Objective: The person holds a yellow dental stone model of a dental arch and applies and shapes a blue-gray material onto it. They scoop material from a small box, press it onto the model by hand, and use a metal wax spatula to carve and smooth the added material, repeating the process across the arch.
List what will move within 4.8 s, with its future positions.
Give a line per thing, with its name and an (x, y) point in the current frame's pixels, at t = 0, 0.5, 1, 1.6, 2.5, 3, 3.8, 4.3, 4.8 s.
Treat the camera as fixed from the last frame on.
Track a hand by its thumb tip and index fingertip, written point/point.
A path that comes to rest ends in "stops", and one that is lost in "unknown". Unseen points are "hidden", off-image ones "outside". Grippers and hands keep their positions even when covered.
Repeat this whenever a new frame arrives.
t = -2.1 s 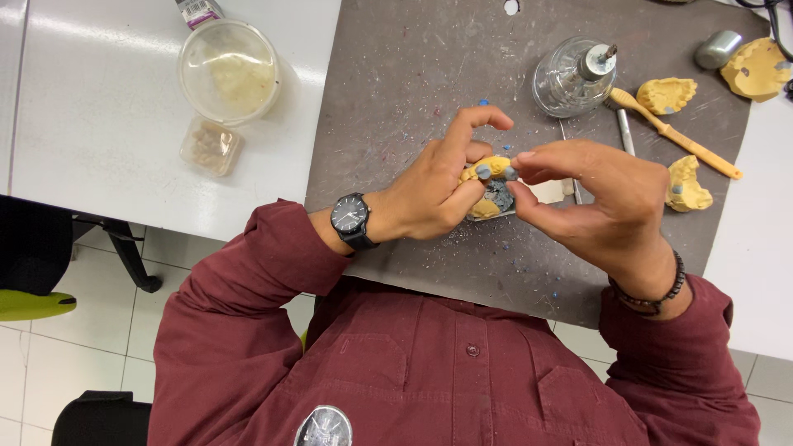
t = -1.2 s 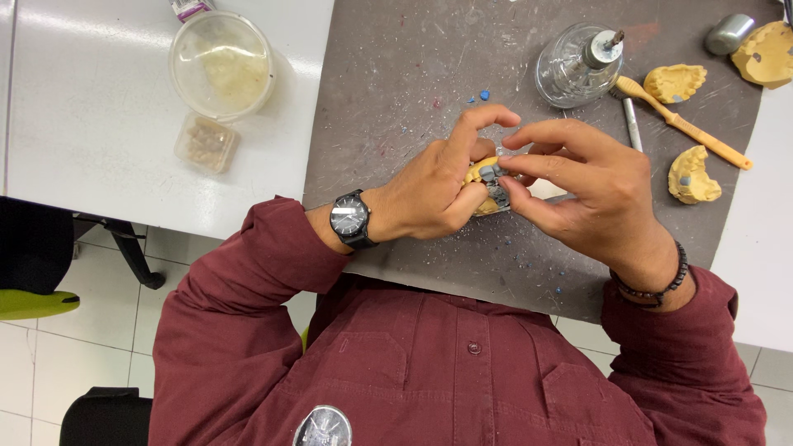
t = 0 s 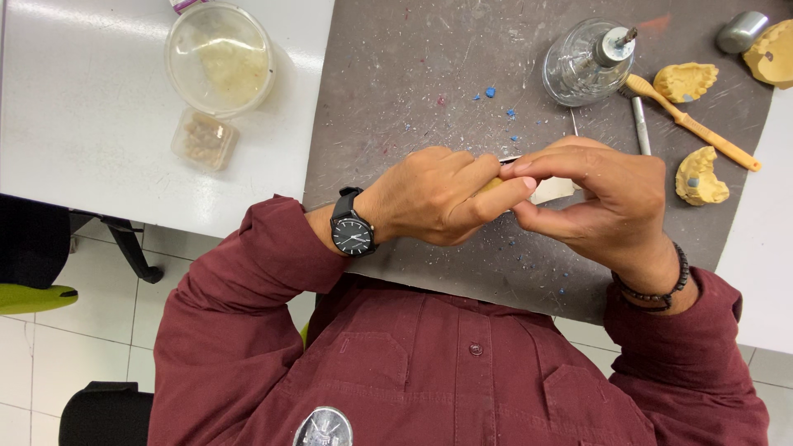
yellow dental arch model: (494, 185) (486, 133) (542, 169) (535, 202) (534, 200) (534, 199) (534, 191) (535, 184) (535, 181)
small blue-gray wax crown: (490, 142) (491, 117) (524, 155) (518, 197) (513, 197) (513, 199) (515, 182) (514, 177) (514, 174)
left hand: (499, 197)/(525, 180) (482, 156)/(486, 73) (510, 179)/(511, 100) (511, 222)/(518, 183) (505, 212)/(518, 181) (503, 211)/(518, 184) (503, 202)/(520, 163) (502, 195)/(520, 158) (502, 192)/(520, 155)
right hand: (510, 191)/(526, 161) (505, 173)/(531, 134) (537, 188)/(545, 167) (530, 224)/(536, 194) (526, 215)/(539, 187) (525, 212)/(539, 187) (522, 208)/(535, 176) (521, 199)/(536, 170) (521, 195)/(537, 166)

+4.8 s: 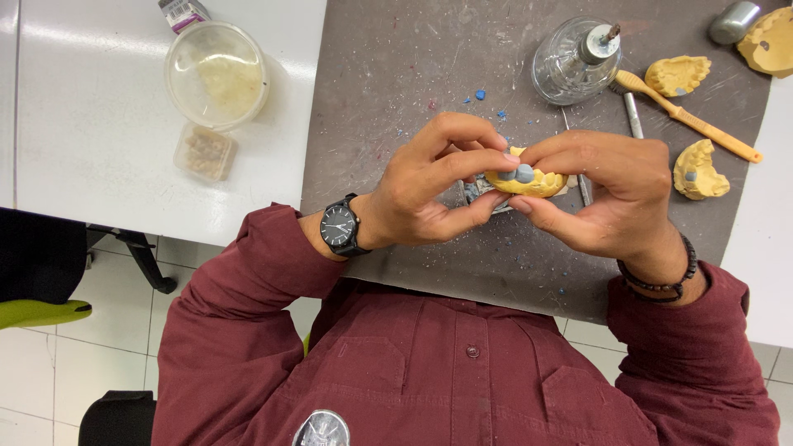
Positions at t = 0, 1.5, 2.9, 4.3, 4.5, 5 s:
yellow dental arch model: (528, 181) (523, 179) (524, 180) (523, 183) (517, 171) (476, 110)
small blue-gray wax crown: (507, 175) (503, 168) (507, 179) hidden hidden (508, 152)
left hand: (496, 192)/(510, 155) (487, 168)/(502, 158) (501, 201)/(512, 167) (463, 118)/(475, 91) (475, 210)/(513, 113) (484, 154)/(457, 65)
right hand: (515, 195)/(530, 166) (512, 196)/(522, 171) (521, 198)/(529, 170) (517, 199)/(529, 171) (507, 184)/(528, 154) (606, 158)/(638, 132)

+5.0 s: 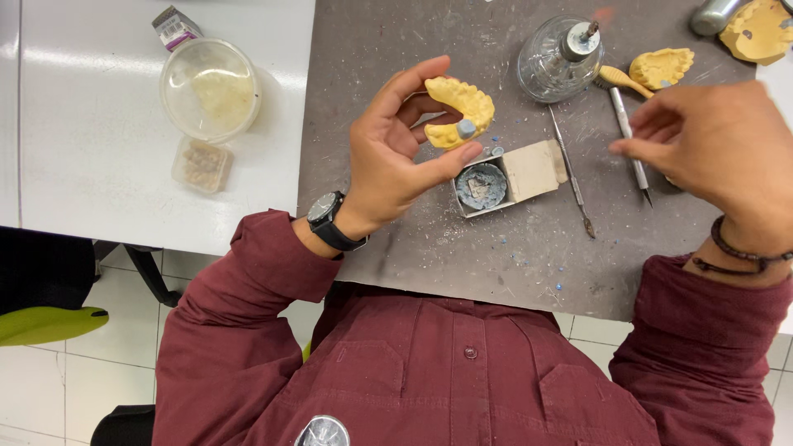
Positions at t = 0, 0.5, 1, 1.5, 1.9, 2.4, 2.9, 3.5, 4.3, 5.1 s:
yellow dental arch model: (463, 111) (454, 120) (456, 128) (471, 128) (492, 155) (495, 160) stops
silver-handled craft knife: (629, 141) (629, 141) (629, 141) (699, 136) (619, 209) (609, 238) (597, 239) (598, 244) (604, 253) (613, 251)
thin metal wax spatula: (571, 172) (573, 175) (558, 133) stops
left hand: (474, 154)/(443, 68) (477, 153)/(436, 84) (481, 158)/(441, 89) (484, 163)/(460, 93) (491, 198)/(486, 119) (494, 204)/(491, 126) (493, 205)/(489, 128) (492, 209)/(487, 130) (492, 214)/(488, 133) (495, 214)/(487, 131)
right hand: (598, 153)/(629, 126) (575, 196)/(610, 182) (618, 160)/(653, 145) (682, 120)/(696, 121) (543, 202)/(564, 180) (521, 211)/(552, 202) (519, 212)/(544, 205) (516, 214)/(540, 208) (516, 227)/(541, 216) (519, 228)/(545, 217)

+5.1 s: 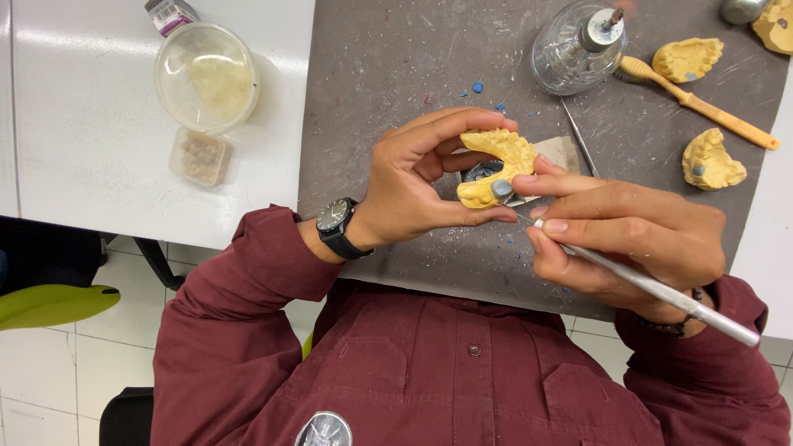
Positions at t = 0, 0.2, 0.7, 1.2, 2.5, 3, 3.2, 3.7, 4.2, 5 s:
yellow dental arch model: (503, 162) (500, 160) (505, 171) (505, 180) (539, 202) (519, 196) (515, 200) (505, 193) (497, 187) (489, 186)
silver-handled craft knife: (638, 278) (627, 289) (712, 183) (696, 183) (658, 225) (662, 249) (652, 253) (603, 286) (587, 277) (586, 265)
left hand: (503, 213)/(498, 126) (503, 209)/(493, 121) (509, 208)/(500, 119) (501, 203)/(499, 133) (502, 223)/(536, 139) (492, 217)/(520, 149) (484, 220)/(517, 151) (476, 208)/(510, 146) (493, 186)/(509, 138) (490, 187)/(502, 139)
right hand: (528, 229)/(556, 220) (524, 235)/(553, 228) (680, 149)/(637, 138) (775, 154)/(641, 118) (559, 183)/(577, 150) (584, 214)/(623, 188) (573, 211)/(612, 191) (529, 229)/(565, 221) (523, 224)/(556, 216) (518, 215)/(545, 207)

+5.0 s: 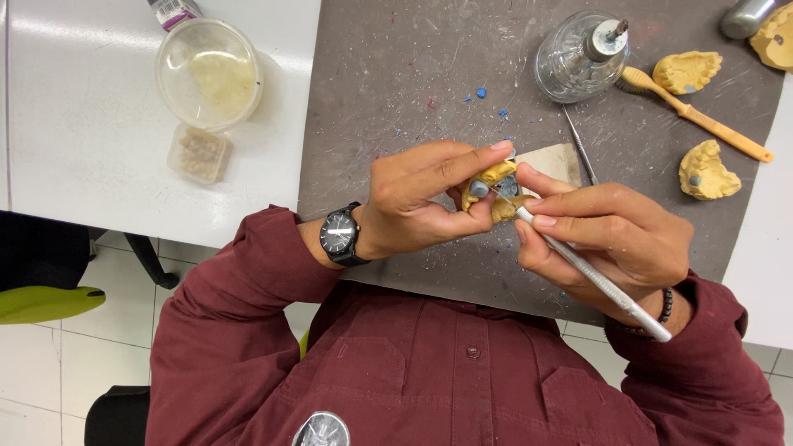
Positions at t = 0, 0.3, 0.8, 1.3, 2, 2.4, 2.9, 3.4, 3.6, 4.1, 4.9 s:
yellow dental arch model: (491, 191) (498, 186) (511, 185) (483, 183) (506, 175) (487, 169) (487, 180) (486, 185) stops
silver-handled craft knife: (586, 271) (598, 264) (640, 242) (637, 248) (575, 237) (675, 253) (623, 256) (628, 265) (626, 266) (624, 266) (636, 262)
left hand: (492, 192)/(506, 145) (491, 188)/(511, 128) (495, 204)/(524, 128) (508, 227)/(469, 171) (511, 250)/(508, 119) (511, 238)/(492, 125) (503, 248)/(500, 135) (512, 249)/(493, 141) (511, 249)/(492, 140) (508, 250)/(490, 138) (513, 245)/(492, 145)
right hand: (519, 220)/(546, 213) (541, 212)/(573, 207) (574, 191)/(605, 181) (562, 220)/(582, 187) (498, 218)/(531, 193) (616, 237)/(604, 190) (542, 227)/(559, 206) (539, 234)/(563, 223) (537, 232)/(560, 224) (536, 236)/(559, 226) (541, 237)/(566, 224)

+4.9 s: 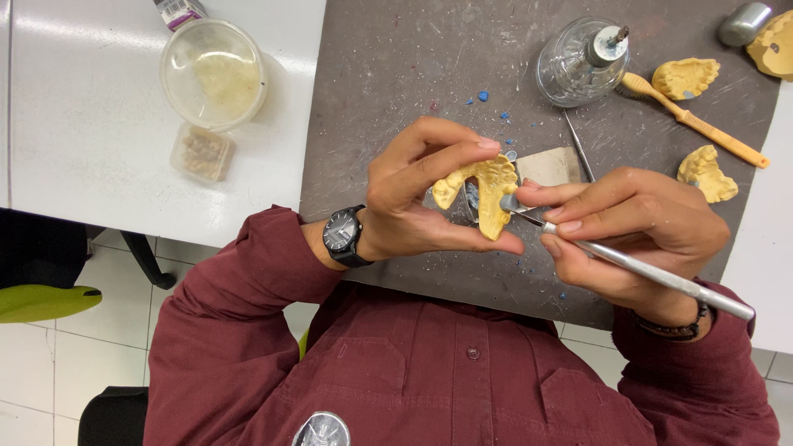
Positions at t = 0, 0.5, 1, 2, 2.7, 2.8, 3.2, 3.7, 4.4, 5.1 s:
yellow dental arch model: (484, 187) (483, 186) (484, 193) (482, 188) (482, 187) (482, 188) (486, 179) (488, 161) (474, 192) (472, 202)
silver-handled craft knife: (636, 265) (625, 273) (638, 265) (625, 271) (630, 271) (629, 271) (691, 253) (689, 218) (644, 222) (612, 243)
left hand: (513, 247)/(494, 148) (511, 253)/(491, 144) (514, 244)/(497, 156) (513, 246)/(495, 152) (513, 250)/(490, 149) (512, 252)/(490, 149) (497, 250)/(490, 133) (490, 226)/(493, 123) (516, 224)/(500, 148) (513, 208)/(500, 143)
right hand: (542, 239)/(566, 227) (536, 238)/(559, 228) (543, 236)/(563, 228) (534, 236)/(560, 223) (537, 238)/(563, 229) (537, 238)/(561, 228) (617, 223)/(623, 210) (698, 200)/(635, 159) (574, 196)/(575, 157) (530, 212)/(547, 198)

